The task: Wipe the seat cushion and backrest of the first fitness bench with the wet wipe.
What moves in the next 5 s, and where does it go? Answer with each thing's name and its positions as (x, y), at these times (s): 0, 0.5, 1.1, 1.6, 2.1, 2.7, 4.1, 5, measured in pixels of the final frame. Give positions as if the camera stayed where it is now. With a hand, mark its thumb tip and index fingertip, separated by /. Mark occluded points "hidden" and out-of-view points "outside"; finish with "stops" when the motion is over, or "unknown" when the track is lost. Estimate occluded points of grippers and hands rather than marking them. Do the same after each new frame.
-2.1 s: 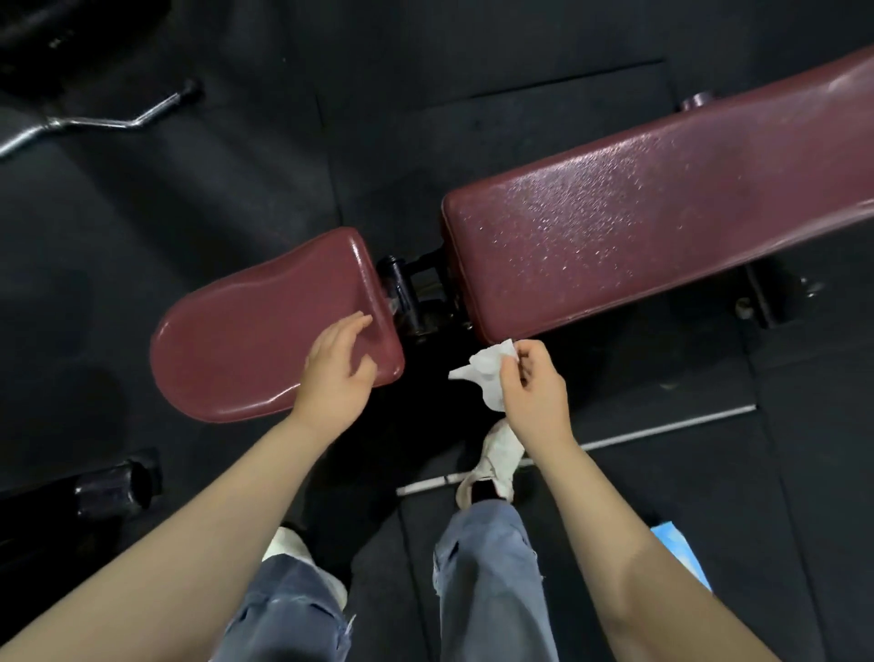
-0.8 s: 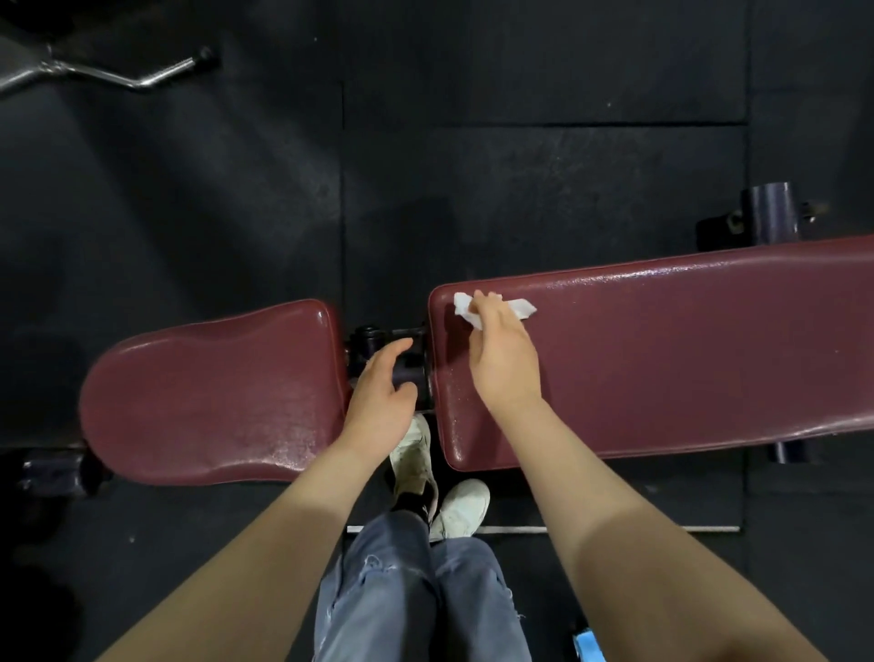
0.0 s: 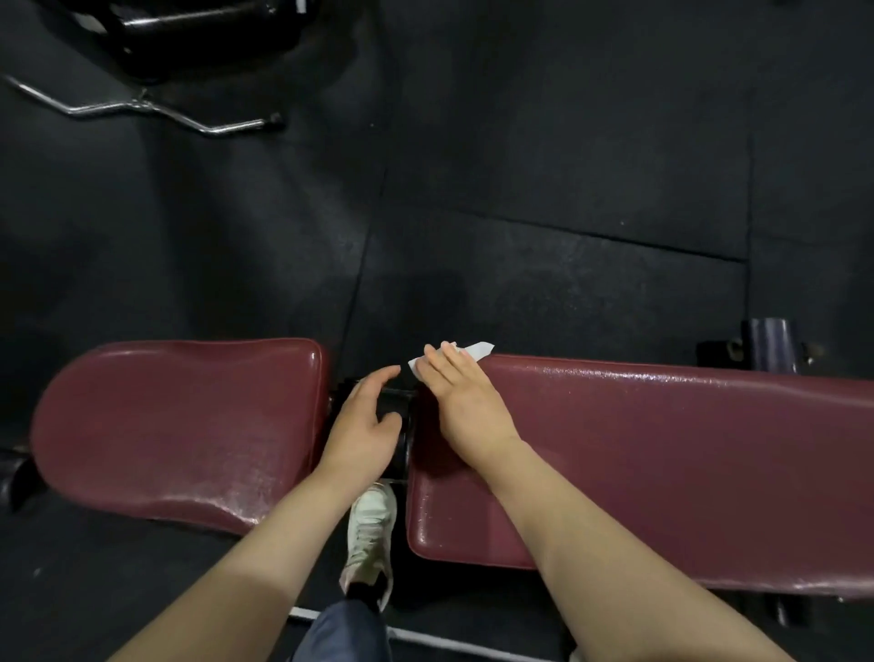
white wet wipe: (452, 355) (453, 361) (600, 373) outside outside (845, 408) (429, 451) (644, 498)
left hand: (391, 414)/(400, 363) (413, 421)/(410, 378) (551, 412)/(556, 357) (752, 414)/(775, 363) (842, 439)/(871, 390) (650, 442)/(671, 384) (392, 471)/(387, 445) (398, 492)/(402, 466)
right hand: (447, 389)/(419, 352) (462, 384)/(426, 359) (634, 392)/(600, 358) outside outside (823, 460)/(841, 404) (458, 465)/(442, 450) (637, 544)/(667, 505)

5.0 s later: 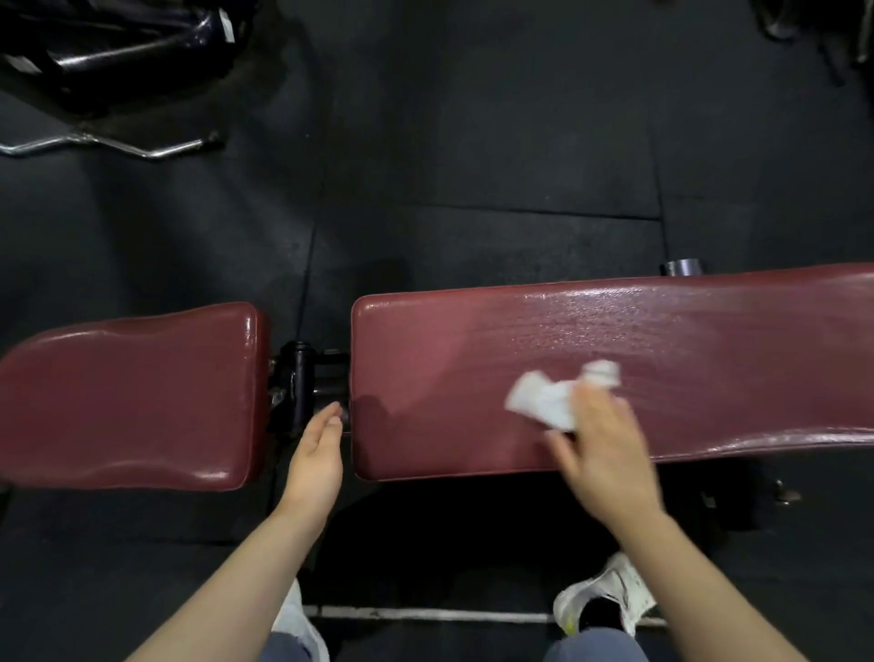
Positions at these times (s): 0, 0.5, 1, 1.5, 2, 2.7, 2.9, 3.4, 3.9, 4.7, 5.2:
white wet wipe: (560, 396) (411, 414) (605, 393) (420, 441) (538, 417) (608, 420) (590, 415) (407, 457) (674, 427) (637, 429) (379, 474)
left hand: (334, 419)/(339, 401) (330, 414)/(329, 392) (354, 433)/(355, 407) (342, 429)/(346, 411) (346, 429)/(350, 412) (344, 409)/(350, 395) (341, 415)/(351, 401) (341, 433)/(361, 420) (351, 447)/(367, 433) (371, 444)/(350, 420) (308, 439)/(317, 417)
right hand: (557, 435)/(582, 400) (412, 472)/(410, 420) (605, 416)/(608, 417) (441, 466)/(423, 449) (537, 428)/(547, 428) (603, 449)/(610, 437) (581, 429)/(583, 436) (419, 489)/(418, 484) (672, 443)/(672, 442) (645, 440)/(644, 435) (399, 485)/(391, 486)

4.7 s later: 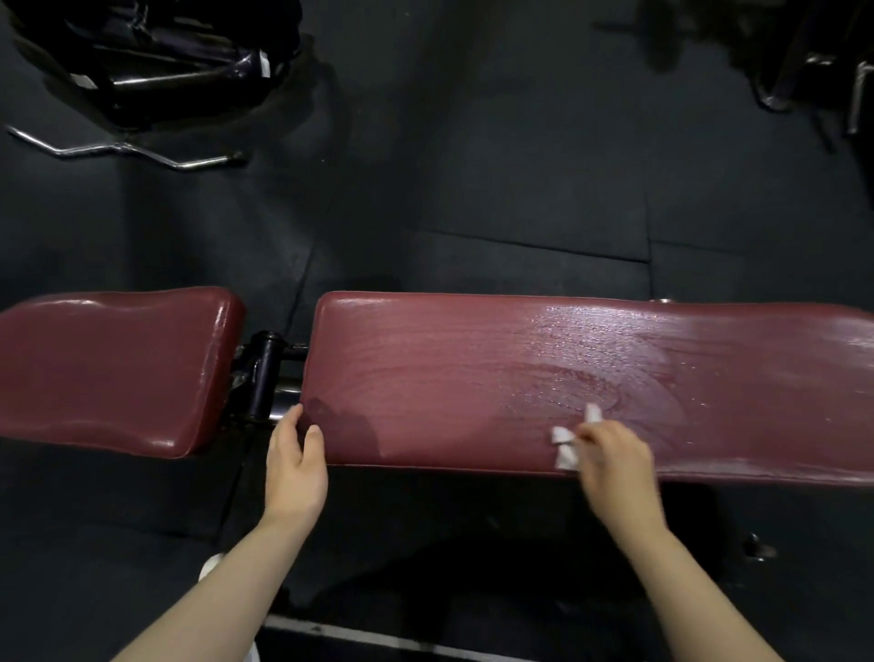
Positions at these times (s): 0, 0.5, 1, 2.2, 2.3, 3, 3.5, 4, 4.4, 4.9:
white wet wipe: (574, 440) (314, 454) (331, 349) (413, 334) (423, 409) (503, 432) (579, 306) (637, 371) (644, 460) (658, 309)
left hand: (311, 424)/(298, 402) (254, 414)/(269, 397) (262, 407)/(277, 395) (337, 392)/(324, 364) (351, 390)/(339, 360) (463, 383)/(458, 347) (508, 384)/(503, 347) (572, 392)/(561, 352) (596, 413)/(576, 372) (597, 393)/(575, 354)
right hand: (581, 451)/(579, 445) (330, 467)/(324, 467) (331, 346)/(342, 355) (412, 329)/(426, 334) (425, 425)/(436, 427) (529, 449)/(521, 447) (604, 310)/(594, 310) (641, 375)/(634, 375) (671, 465)/(653, 459) (685, 308)/(674, 306)

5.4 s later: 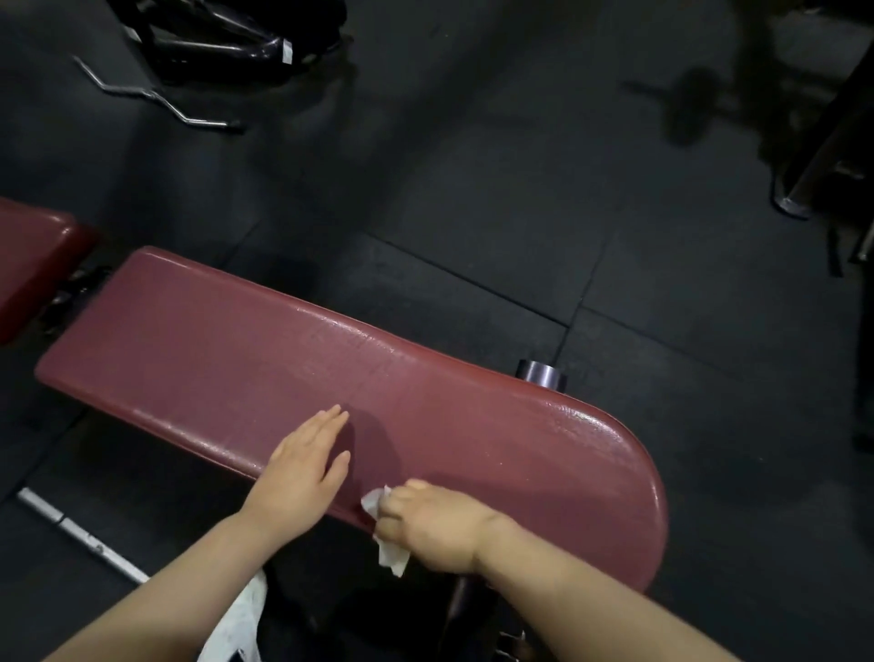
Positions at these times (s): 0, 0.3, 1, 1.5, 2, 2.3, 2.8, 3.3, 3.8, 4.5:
white wet wipe: (385, 532) (444, 390) (496, 390) (504, 545) (543, 572) (599, 493) (590, 597) (642, 460) (618, 624) (401, 345)
left hand: (345, 448)/(344, 405) (383, 461)/(379, 416) (415, 467)/(416, 419) (449, 485)/(448, 435) (470, 499)/(470, 449) (487, 496)/(488, 448) (498, 499)/(500, 449) (497, 497)/(500, 448) (481, 490)/(487, 440) (335, 444)/(345, 404)
right hand: (407, 536)/(396, 527) (471, 382)/(461, 371) (528, 390)/(515, 382) (540, 564)/(514, 553) (579, 600)/(561, 582) (623, 509)/(596, 513) (610, 624)/(602, 615) (667, 466)/(658, 462) (633, 630)/(634, 628) (416, 379)/(401, 349)

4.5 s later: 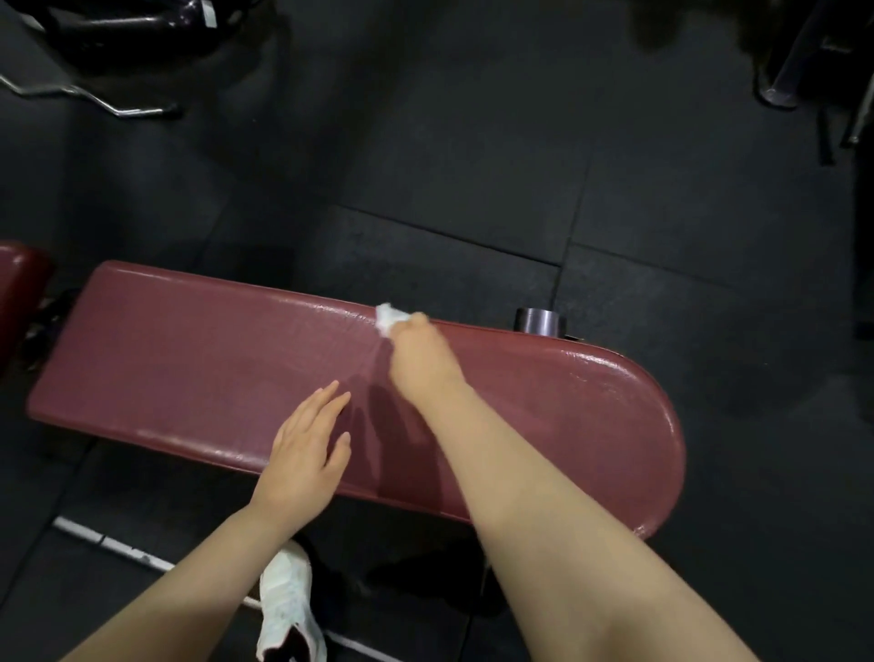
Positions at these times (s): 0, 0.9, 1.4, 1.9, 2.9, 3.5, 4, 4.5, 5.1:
white wet wipe: (392, 319) (377, 400) (653, 453) (499, 451) (507, 516) (652, 532) (603, 537) (436, 504) hidden
left hand: (345, 431)/(346, 390) (355, 440)/(356, 397) (382, 455)/(383, 411) (377, 461)/(377, 417) (377, 478)/(370, 435) (401, 489)/(395, 444) (471, 512)/(470, 451) (429, 496)/(428, 425) unknown
right hand: (413, 352)/(394, 323) (395, 406)/(384, 392) (665, 469)/(663, 459) (508, 462)/(503, 451) (532, 565)/(527, 551) (661, 548)/(656, 544) (625, 547)/(614, 523) (473, 533)/(465, 521) unknown

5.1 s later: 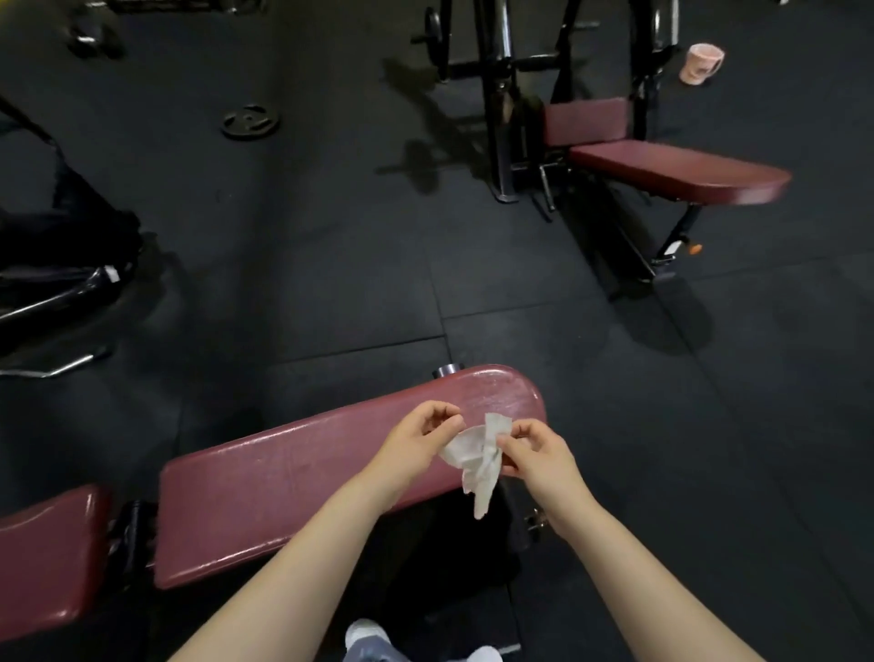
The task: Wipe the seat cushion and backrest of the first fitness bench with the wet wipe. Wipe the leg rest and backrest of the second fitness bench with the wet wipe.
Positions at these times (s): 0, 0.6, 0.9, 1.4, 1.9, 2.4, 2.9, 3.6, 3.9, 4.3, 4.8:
white wet wipe: (479, 456) (609, 432) (613, 491) outside hidden hidden hidden hidden hidden hidden hidden
left hand: (460, 419)/(463, 415) (572, 401)/(569, 411) (605, 419)/(600, 439) outside unknown
right hand: (499, 440)/(498, 440) (665, 423)/(655, 419) (698, 481)/(683, 479) outside unknown

